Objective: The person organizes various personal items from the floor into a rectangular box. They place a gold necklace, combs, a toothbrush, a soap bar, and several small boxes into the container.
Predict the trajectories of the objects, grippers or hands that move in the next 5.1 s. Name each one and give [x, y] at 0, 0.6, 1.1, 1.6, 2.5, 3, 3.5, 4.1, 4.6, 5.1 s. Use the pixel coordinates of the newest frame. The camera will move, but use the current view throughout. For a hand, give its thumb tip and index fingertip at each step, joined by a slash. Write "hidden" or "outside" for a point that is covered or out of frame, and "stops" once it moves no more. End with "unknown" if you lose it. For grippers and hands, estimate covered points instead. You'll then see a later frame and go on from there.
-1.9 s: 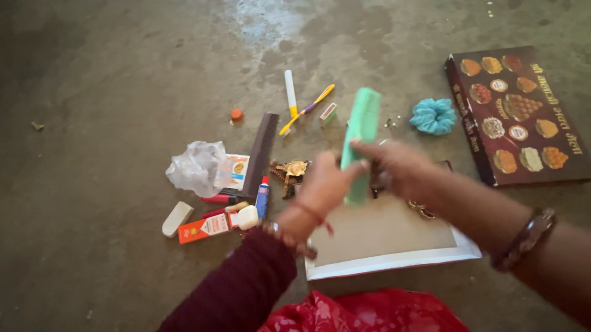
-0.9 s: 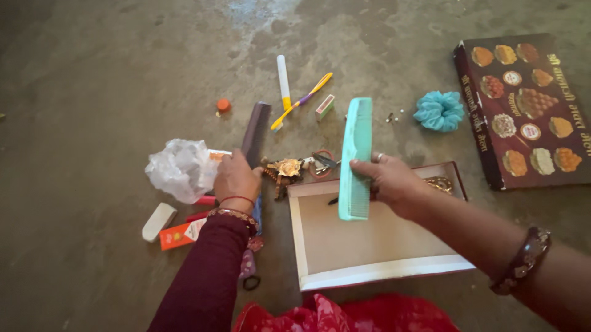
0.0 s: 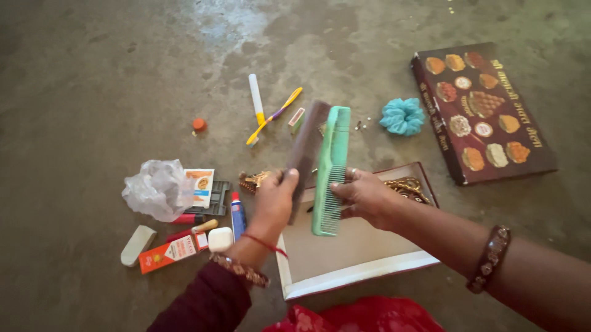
green comb: [331, 171] [356, 137] [375, 189] [384, 242] [376, 235] [378, 259] [368, 262] stops
dark brown comb: [304, 159] [338, 149] [355, 186] [368, 232] [377, 245] [373, 246] [362, 253] stops
gold pendant necklace with black beads: [259, 179] [259, 179] [259, 179] [259, 179] [259, 179] [259, 179] [259, 179] [272, 181] [272, 182] [273, 158]
left hand: [296, 170]/[302, 174] [337, 200]/[323, 164] [324, 227]/[329, 195] [328, 253]/[342, 236] [348, 260]/[351, 239] [349, 260]/[349, 240] [323, 216]/[322, 205] [261, 186]/[270, 175] [264, 184]/[272, 176] [270, 155]/[272, 150]
right hand: [332, 186]/[324, 182] [340, 175]/[337, 172] [412, 155]/[404, 168] [395, 186]/[395, 187] [403, 255]/[380, 224] [392, 249]/[384, 231] [337, 229]/[332, 210] [322, 217]/[318, 201] [326, 213]/[323, 201] [313, 194]/[311, 179]

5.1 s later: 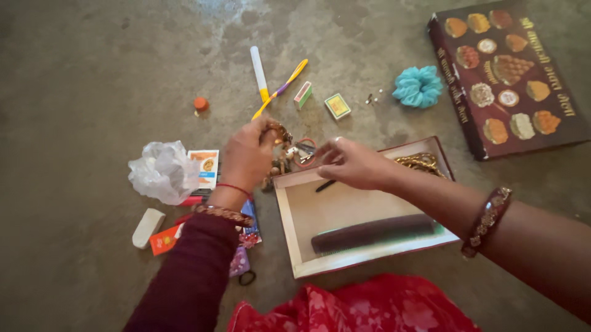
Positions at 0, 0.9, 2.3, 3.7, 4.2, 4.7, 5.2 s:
gold pendant necklace with black beads: [276, 135] [215, 3] [305, 158] [356, 173] [348, 165] stops
left hand: [273, 132]/[275, 126] outside [306, 152]/[304, 147] [322, 139]/[329, 179] [318, 158]/[318, 169] [306, 151]/[313, 161] [308, 153]/[312, 160]
right hand: [320, 172]/[318, 155] [321, 138]/[310, 145] [345, 125]/[326, 160] [356, 117]/[330, 180] [351, 164]/[339, 161] [369, 178]/[335, 161] [359, 171]/[340, 169]

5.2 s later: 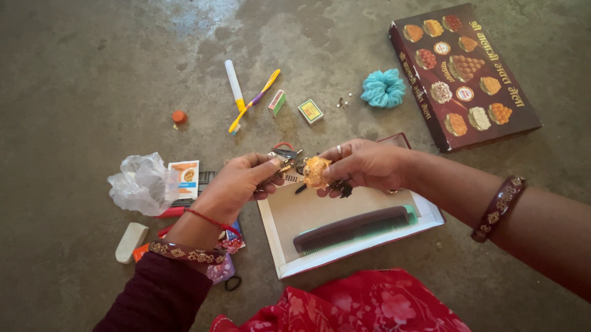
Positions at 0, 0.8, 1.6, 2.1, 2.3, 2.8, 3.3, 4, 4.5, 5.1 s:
gold pendant necklace with black beads: [316, 172] [297, 178] [302, 179] [334, 184] [339, 192] [331, 200] [315, 200] stops
blue tube with red cap: [236, 231] [236, 231] [236, 231] [236, 231] [236, 231] [236, 231] [236, 231] [227, 208] [229, 200] [239, 199]
left hand: [277, 159]/[284, 166] [286, 186]/[292, 168] [290, 176]/[290, 163] [281, 188]/[280, 180] [293, 204]/[290, 196] [288, 215]/[290, 209] [290, 190]/[291, 182] [233, 199]/[225, 192] [245, 213]/[232, 209] [251, 189]/[225, 160]
right hand: [326, 173]/[310, 172] [327, 183]/[314, 176] [311, 206]/[314, 205] [333, 183]/[341, 195] [338, 194]/[347, 201] [352, 196]/[343, 192] [314, 188]/[309, 181] [241, 207]/[241, 203] [238, 188]/[237, 208] [275, 169]/[277, 186]

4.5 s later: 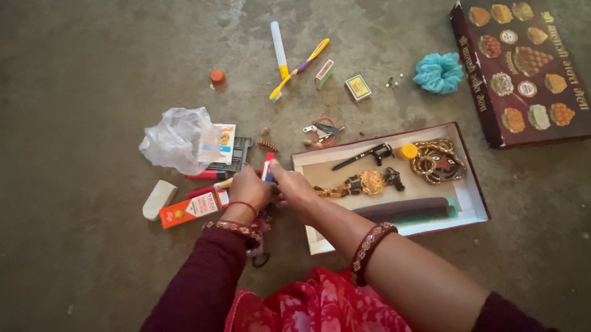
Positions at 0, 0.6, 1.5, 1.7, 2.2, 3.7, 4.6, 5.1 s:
blue tube with red cap: [269, 175] [291, 177] [316, 214] stops
small purple box: [256, 245] [256, 245] [256, 245] [256, 245] [255, 254] [326, 162] [328, 168] [321, 171]
black pen: [358, 157] [358, 157] [358, 157] [358, 157] [358, 157] [358, 157] [362, 168] [374, 161]
left hand: [277, 190]/[262, 184] [293, 166]/[267, 132] [303, 182]/[303, 167] [290, 176]/[285, 164] [257, 235]/[254, 220] [305, 158]/[309, 144] [304, 171]/[301, 160] [277, 169]/[275, 166]
right hand: [274, 163]/[270, 184] [319, 148]/[315, 166] [318, 196]/[316, 182] [306, 192]/[301, 170] [300, 207]/[285, 198] [348, 206]/[338, 201] [364, 198]/[347, 170] [337, 189]/[321, 162]

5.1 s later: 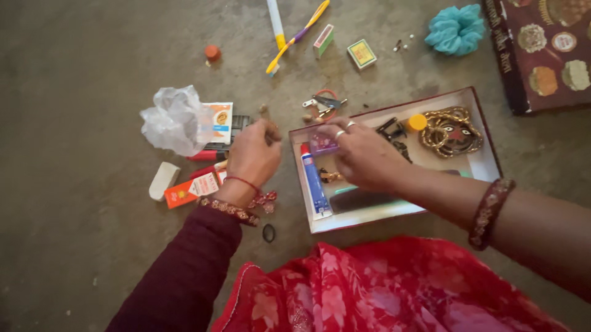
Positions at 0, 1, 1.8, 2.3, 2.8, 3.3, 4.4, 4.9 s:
red hair clip: [268, 197] [275, 183] [292, 176] [303, 171] stops
pink hair clip: [267, 207] [267, 207] hidden hidden [276, 207] [274, 196] [319, 1] [319, 1]
brown beaded hair clip: [266, 123] [266, 123] [266, 123] [266, 123] [266, 123] [266, 123] [266, 123] [277, 134]
left hand: [277, 140]/[275, 136] [275, 183]/[266, 179] [299, 153]/[287, 130] [292, 156]/[283, 150] [272, 204]/[266, 194] [273, 198]/[259, 193] [255, 130]/[255, 121] [266, 139]/[269, 133]
right hand: [340, 159]/[322, 130] [321, 168]/[309, 158] [350, 152]/[339, 142] [344, 154]/[334, 143] [312, 169]/[302, 161] [329, 159]/[317, 151] [335, 151]/[329, 141] [333, 152]/[324, 144]

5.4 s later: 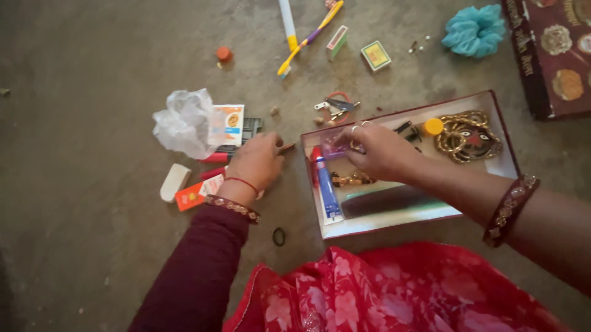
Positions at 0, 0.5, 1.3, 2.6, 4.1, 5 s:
small white rounded case: [257, 189] [258, 191] [332, 168] [458, 167] [430, 178] [430, 178]
red cosmetic stick with gold cap: [214, 172] [214, 172] [214, 172] [214, 172] [209, 177] [330, 147]
left hand: [279, 155]/[276, 146] [252, 190]/[260, 176] [322, 180]/[314, 153] [433, 184]/[418, 160] [245, 172]/[249, 163] [330, 152]/[323, 124]
right hand: [346, 155]/[338, 147] [326, 164]/[318, 158] [362, 166]/[357, 162] [420, 131]/[418, 140] [300, 166]/[296, 160] [353, 138]/[348, 133]

